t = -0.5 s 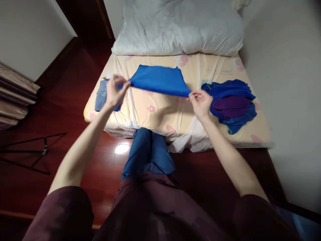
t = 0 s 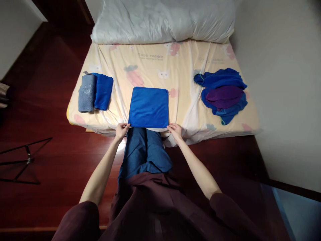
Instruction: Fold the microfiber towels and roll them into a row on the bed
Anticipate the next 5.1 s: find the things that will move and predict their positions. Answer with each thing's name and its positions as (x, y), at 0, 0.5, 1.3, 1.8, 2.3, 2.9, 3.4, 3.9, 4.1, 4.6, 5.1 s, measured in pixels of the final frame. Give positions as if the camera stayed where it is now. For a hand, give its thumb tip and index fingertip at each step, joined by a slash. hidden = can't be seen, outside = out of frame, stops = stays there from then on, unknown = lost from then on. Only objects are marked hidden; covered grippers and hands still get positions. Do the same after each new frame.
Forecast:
left hand: (131, 124)/(130, 127) (132, 121)/(128, 126) (136, 89)/(135, 89) (135, 86)/(136, 86) (136, 87)/(136, 87) (140, 85)/(140, 81) (143, 89)/(138, 84) (148, 98)/(145, 91) (146, 98)/(144, 92) (145, 113)/(144, 105) (144, 127)/(150, 122)
right hand: (166, 126)/(170, 125) (167, 125)/(169, 123) (165, 91)/(166, 93) (168, 89)/(168, 92) (166, 88)/(167, 88) (160, 85)/(160, 81) (159, 90)/(162, 84) (156, 96)/(158, 90) (159, 95)/(163, 89) (159, 112)/(160, 103) (157, 124)/(153, 118)

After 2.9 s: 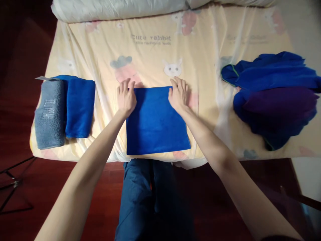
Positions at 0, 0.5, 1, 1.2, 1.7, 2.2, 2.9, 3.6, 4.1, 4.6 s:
left hand: (136, 93)/(137, 85) (142, 98)/(134, 88) (150, 113)/(146, 101) (148, 114)/(144, 102) (148, 139)/(145, 125) (148, 162)/(157, 154) (133, 155)/(140, 149) (131, 147)/(134, 144) stops
right hand: (168, 90)/(167, 82) (167, 96)/(171, 87) (162, 109)/(166, 97) (167, 106)/(172, 95) (169, 136)/(171, 121) (167, 155)/(159, 146) (186, 150)/(178, 143) (191, 145)/(181, 139) stops

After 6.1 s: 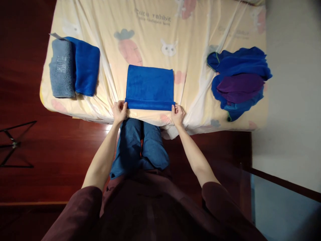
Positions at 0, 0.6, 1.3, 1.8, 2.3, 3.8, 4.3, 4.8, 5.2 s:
left hand: (126, 103)/(125, 103) (128, 104)/(121, 97) (131, 109)/(129, 100) (130, 107)/(129, 99) (128, 104)/(128, 102) (125, 100)/(125, 106) (125, 104)/(124, 100) (130, 109)/(130, 101) (128, 104)/(129, 101)
right hand: (173, 105)/(173, 106) (174, 107)/(174, 103) (167, 111)/(168, 103) (171, 111)/(169, 102) (175, 109)/(171, 103) (173, 108)/(175, 114) (173, 109)/(171, 105) (167, 113)/(168, 104) (172, 113)/(169, 104)

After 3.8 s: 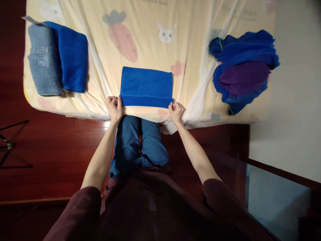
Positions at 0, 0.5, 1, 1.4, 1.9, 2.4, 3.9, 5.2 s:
blue microfiber towel: (147, 88) (146, 88) (147, 89) (146, 89) (146, 90) (147, 94) (146, 93) (146, 98)
left hand: (120, 96)/(120, 103) (119, 100)/(118, 96) (126, 106)/(125, 97) (123, 100)/(124, 97) (121, 99)/(118, 97) (121, 98)/(116, 98) (128, 104)/(123, 95) (119, 96)/(116, 95)
right hand: (171, 103)/(174, 110) (172, 104)/(169, 100) (166, 108)/(166, 99) (170, 108)/(167, 98) (172, 104)/(170, 99) (172, 102)/(173, 98) (167, 107)/(167, 98) (172, 97)/(173, 96)

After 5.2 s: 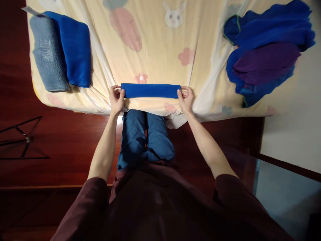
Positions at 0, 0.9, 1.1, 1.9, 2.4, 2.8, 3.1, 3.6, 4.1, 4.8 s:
blue microfiber towel: (151, 91) (150, 92) (150, 92) (149, 90) (148, 88) (148, 89) (147, 84) (98, 73) (85, 59) (78, 49)
left hand: (124, 89)/(120, 88) (128, 95)/(127, 88) (137, 107)/(140, 94) (130, 89)/(129, 94) (129, 85)/(127, 92) (132, 82)/(128, 83) (132, 93)/(132, 82) (46, 81)/(50, 68) (41, 54)/(38, 44) (35, 40)/(30, 27)
right hand: (178, 89)/(180, 87) (173, 92)/(172, 87) (164, 102)/(162, 91) (170, 97)/(165, 93) (168, 97)/(163, 94) (169, 100)/(167, 90) (154, 98)/(152, 88) (112, 98)/(112, 93) (102, 90)/(96, 78) (97, 86)/(102, 79)

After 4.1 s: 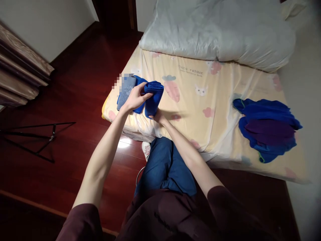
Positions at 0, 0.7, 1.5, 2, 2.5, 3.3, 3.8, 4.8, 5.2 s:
blue microfiber towel: (153, 98) (151, 93) stops
blue microfiber towel: (268, 112) (268, 112) (268, 112) (268, 112) (268, 112) (266, 110) (200, 137) (176, 145) (178, 141)
left hand: (152, 94)/(151, 90) (149, 88)/(148, 83) (160, 125)/(164, 118) (155, 116)/(158, 113) (170, 172)/(173, 159) (168, 164)/(168, 154) (184, 177)/(191, 170) (138, 176)/(144, 178) (147, 180)/(149, 169)
right hand: (150, 116)/(149, 108) (147, 112)/(151, 110) (182, 149)/(180, 144) (229, 167)/(223, 164) (268, 121)/(277, 116) (240, 123)/(237, 121) (195, 174)/(191, 171) (175, 162)/(174, 151) (181, 154)/(178, 150)

